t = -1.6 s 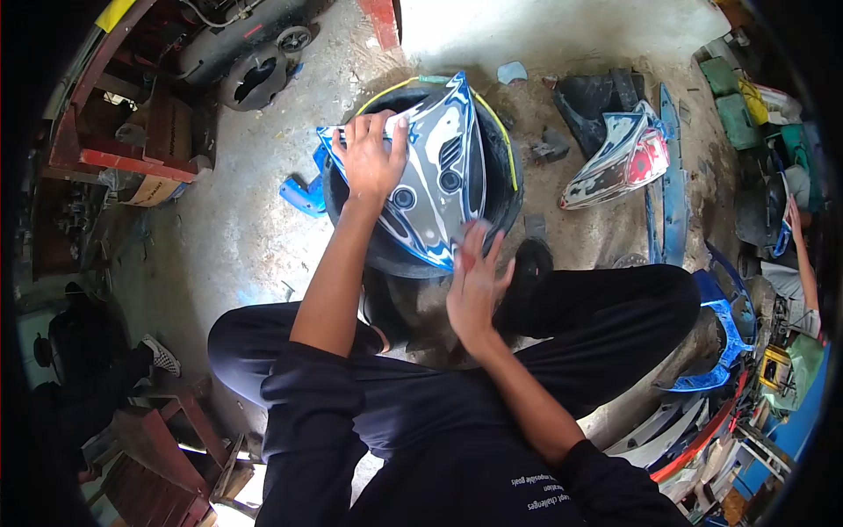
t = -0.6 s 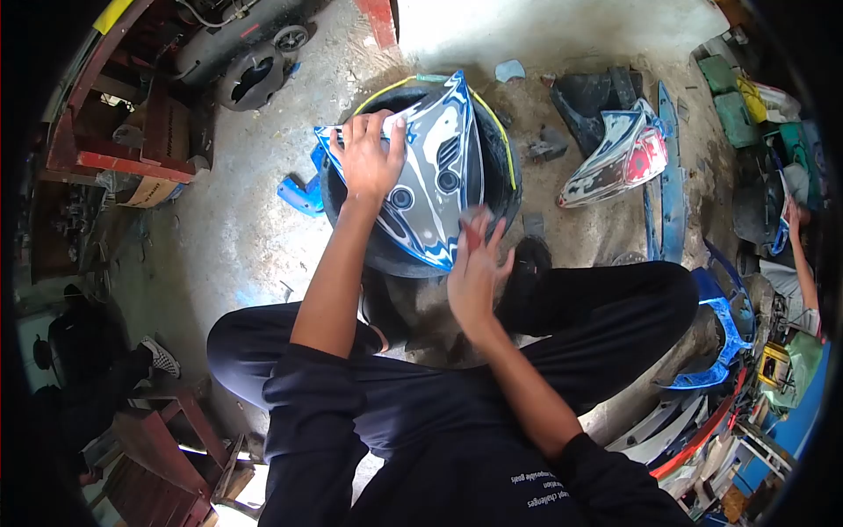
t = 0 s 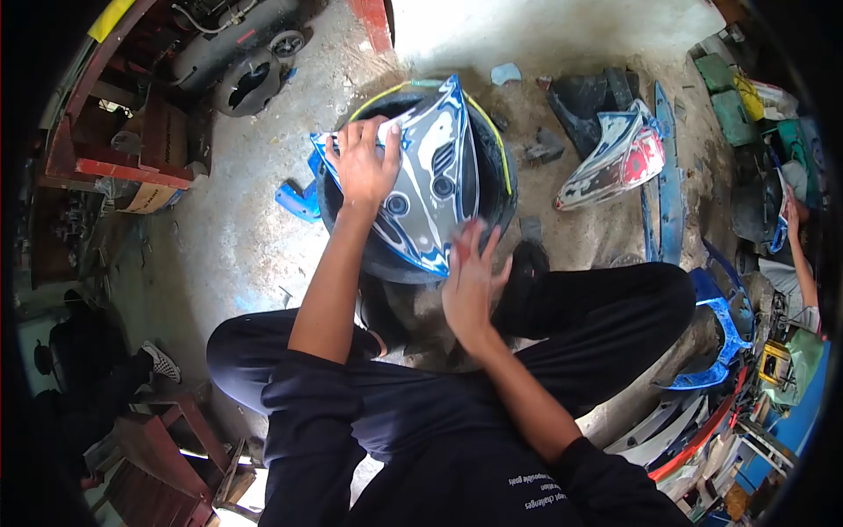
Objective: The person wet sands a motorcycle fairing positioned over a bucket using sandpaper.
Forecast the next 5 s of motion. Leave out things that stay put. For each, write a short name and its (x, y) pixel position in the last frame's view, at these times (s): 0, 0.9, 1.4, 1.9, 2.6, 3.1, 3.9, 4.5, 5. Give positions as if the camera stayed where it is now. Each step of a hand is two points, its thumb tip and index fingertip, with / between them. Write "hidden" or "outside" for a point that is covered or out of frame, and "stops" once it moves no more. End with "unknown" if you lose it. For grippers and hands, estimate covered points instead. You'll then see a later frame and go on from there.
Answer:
small red and grey sandpaper piece: (469, 237) (467, 246) (471, 205) (472, 213) (471, 212) (470, 178) (470, 188) (455, 179) (482, 214)
right hand: (454, 252)/(472, 223) (453, 260)/(469, 229) (455, 226)/(476, 199) (459, 228)/(473, 200) (463, 224)/(463, 207) (462, 194)/(473, 172) (460, 210)/(466, 190) (447, 198)/(458, 169) (472, 236)/(482, 211)

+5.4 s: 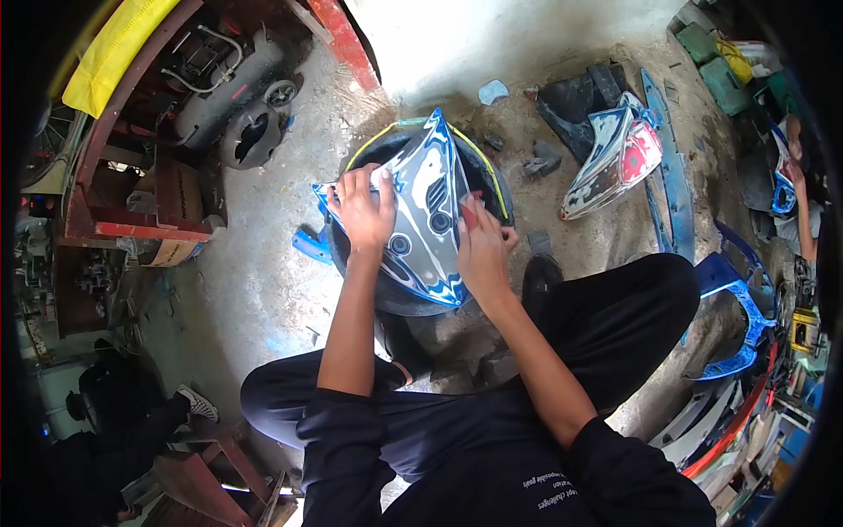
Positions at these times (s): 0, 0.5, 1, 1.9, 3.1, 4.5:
small red and grey sandpaper piece: (472, 212) (471, 226) (469, 208) (476, 252) (474, 248) (474, 232)
right hand: (462, 227)/(470, 199) (456, 234)/(472, 204) (455, 219)/(468, 192) (461, 260)/(471, 235) (466, 267)/(472, 233) (464, 242)/(469, 217)

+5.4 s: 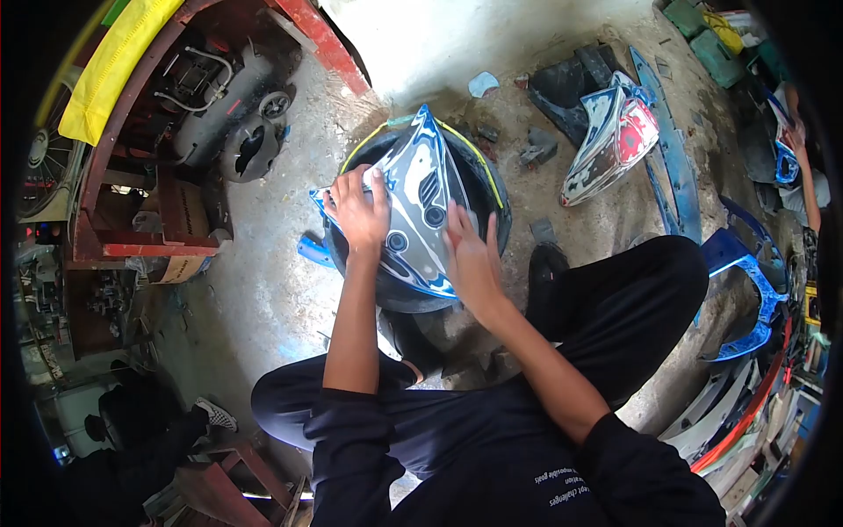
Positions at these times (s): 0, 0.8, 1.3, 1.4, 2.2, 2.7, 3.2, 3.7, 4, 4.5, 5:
small red and grey sandpaper piece: (458, 223) (447, 207) (439, 179) (445, 195) (441, 195) (445, 205) (452, 228) (454, 223) (460, 252) (459, 244) (463, 272)
right hand: (446, 237)/(453, 205) (436, 222)/(450, 191) (431, 187)/(448, 159) (437, 206)/(450, 176) (432, 203)/(443, 171) (434, 213)/(445, 182) (443, 239)/(449, 208) (449, 229)/(449, 204) (453, 252)/(457, 224) (451, 242)/(454, 214) (453, 291)/(456, 253)

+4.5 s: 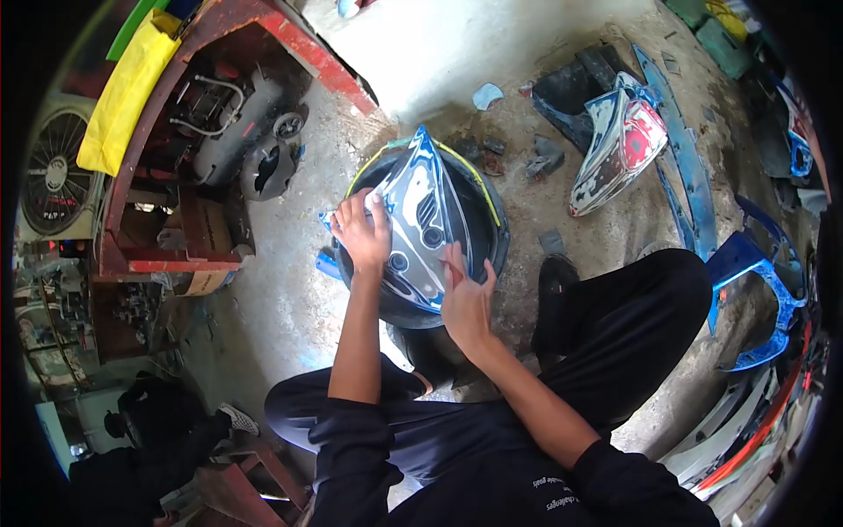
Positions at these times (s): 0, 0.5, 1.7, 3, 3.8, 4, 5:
small red and grey sandpaper piece: (454, 263) (460, 291) (423, 253) (449, 274) (427, 306) (442, 319) (431, 280)
right hand: (446, 263)/(449, 235) (451, 308)/(453, 273) (427, 272)/(401, 252) (460, 291)/(431, 274) (429, 319)/(407, 299) (443, 331)/(421, 311) (427, 304)/(414, 271)

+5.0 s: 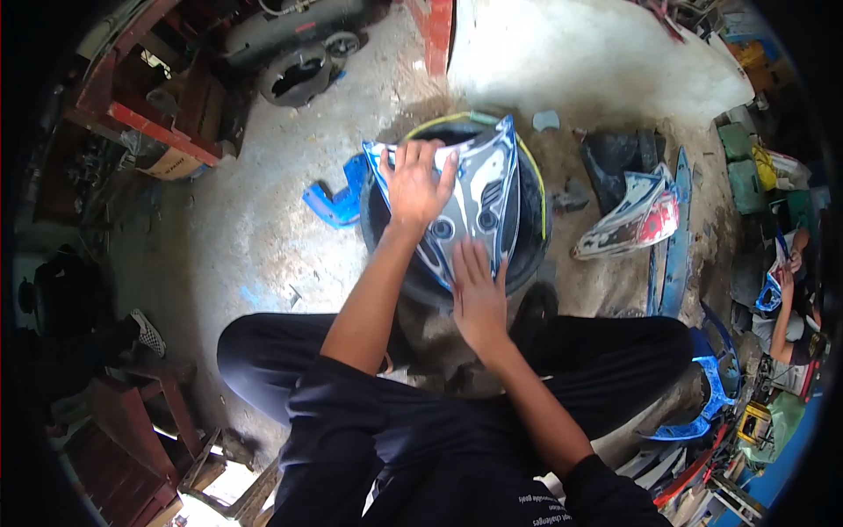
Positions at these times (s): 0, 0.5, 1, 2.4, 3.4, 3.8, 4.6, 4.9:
small red and grey sandpaper piece: (470, 261) (475, 286) (475, 307) (474, 299) (500, 238) (497, 234) (480, 301) (489, 265)
right hand: (453, 283)/(458, 246) (454, 307)/(466, 270) (457, 321)/(466, 288) (458, 303)/(467, 269) (489, 252)/(489, 225) (486, 252)/(488, 225) (464, 305)/(475, 271) (470, 285)/(485, 251)

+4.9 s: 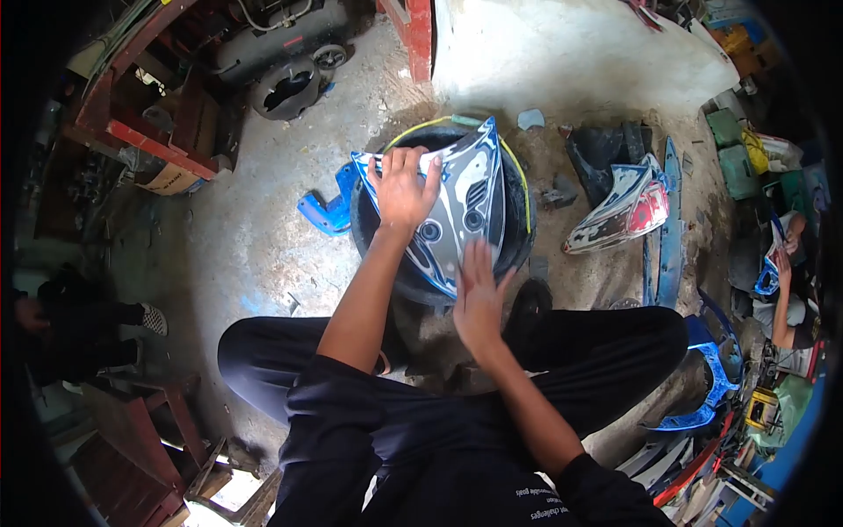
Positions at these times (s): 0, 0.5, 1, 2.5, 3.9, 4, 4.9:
small red and grey sandpaper piece: (476, 261) (469, 314) (465, 294) (471, 299) (468, 295) (474, 255) (466, 291)
right hand: (458, 282)/(471, 247) (454, 318)/(459, 284) (449, 307)/(453, 273) (455, 311)/(465, 278) (453, 307)/(464, 272) (456, 274)/(470, 239) (451, 304)/(455, 269)

